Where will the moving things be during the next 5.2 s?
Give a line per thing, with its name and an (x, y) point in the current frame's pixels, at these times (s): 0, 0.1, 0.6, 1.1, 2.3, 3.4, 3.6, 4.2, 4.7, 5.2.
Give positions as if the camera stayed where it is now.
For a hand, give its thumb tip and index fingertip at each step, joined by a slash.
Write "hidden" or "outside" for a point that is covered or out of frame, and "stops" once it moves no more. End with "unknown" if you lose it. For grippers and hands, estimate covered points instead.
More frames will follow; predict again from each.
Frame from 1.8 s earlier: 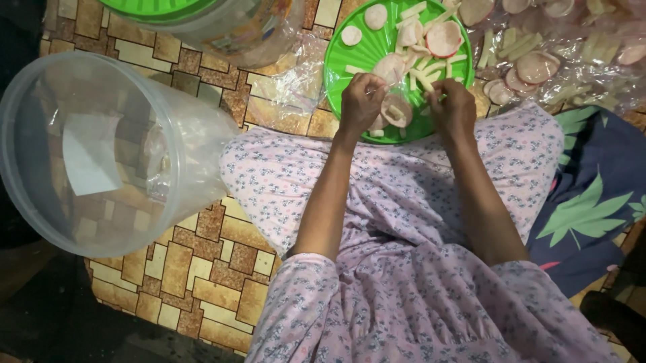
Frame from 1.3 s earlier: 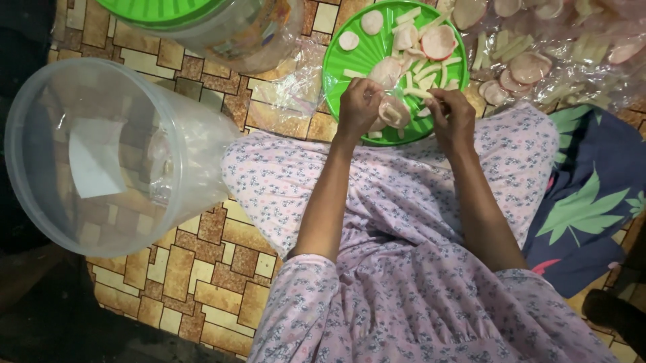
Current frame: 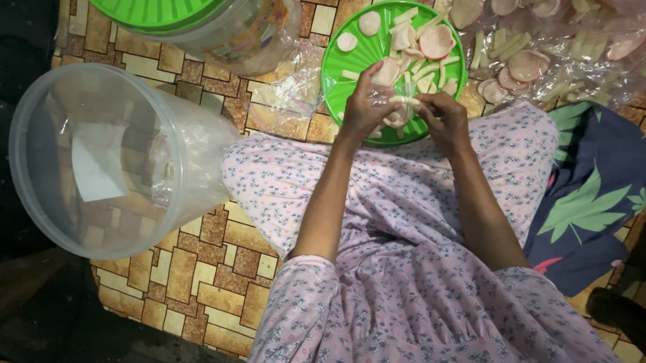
pale yellow stick cracker: (404, 100) (408, 99) (398, 102) hidden (389, 112) (388, 112) hidden hidden hidden hidden
pale yellow stick cracker: (426, 71) (426, 71) (426, 71) (426, 71) (426, 71) (420, 72) (424, 77) (419, 89) (424, 86) (417, 92)
left hand: (398, 103)/(380, 63) (397, 99)/(373, 60) (404, 111)/(390, 77) (402, 105)/(400, 103) (373, 79)/(373, 81) (375, 82)/(375, 84) (375, 82)/(376, 83) (393, 96)/(386, 88) (384, 90)/(386, 88) (394, 99)/(391, 91)
right hand: (416, 107)/(416, 98) (416, 106)/(419, 98) (410, 110)/(415, 94) (409, 110)/(408, 101) (441, 81)/(449, 76) (431, 79)/(436, 72) (435, 87)/(440, 81) (429, 96)/(434, 88) (436, 92)/(441, 86) (427, 97)/(432, 90)

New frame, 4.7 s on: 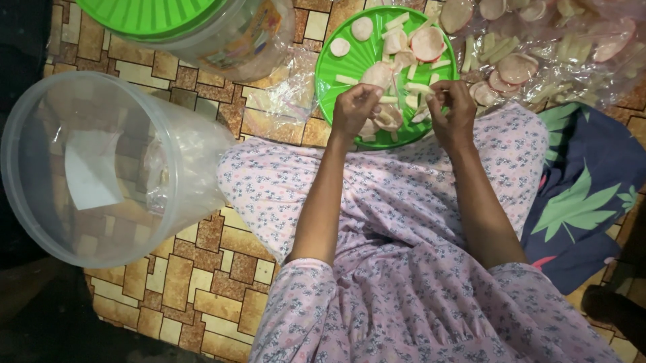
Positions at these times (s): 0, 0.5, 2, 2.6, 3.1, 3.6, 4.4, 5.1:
left hand: (380, 93)/(381, 91) (390, 101)/(386, 94) (400, 108)/(397, 108) (401, 107)/(392, 111) (394, 101)/(393, 102) (401, 116)/(397, 107) (388, 98)/(388, 100) (394, 102)/(390, 99)
right hand: (430, 94)/(435, 88) (421, 99)/(427, 92) (402, 114)/(402, 105) (397, 115)/(400, 109) (399, 112)/(403, 103) (413, 102)/(411, 114) (418, 112)/(408, 104) (406, 116)/(405, 105)

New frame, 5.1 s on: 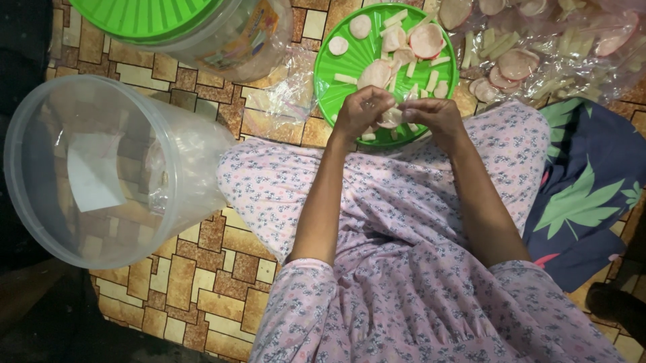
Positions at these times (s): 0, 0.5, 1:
right hand: (404, 114)/(404, 103) (408, 104)/(411, 92) (402, 129)/(410, 115)

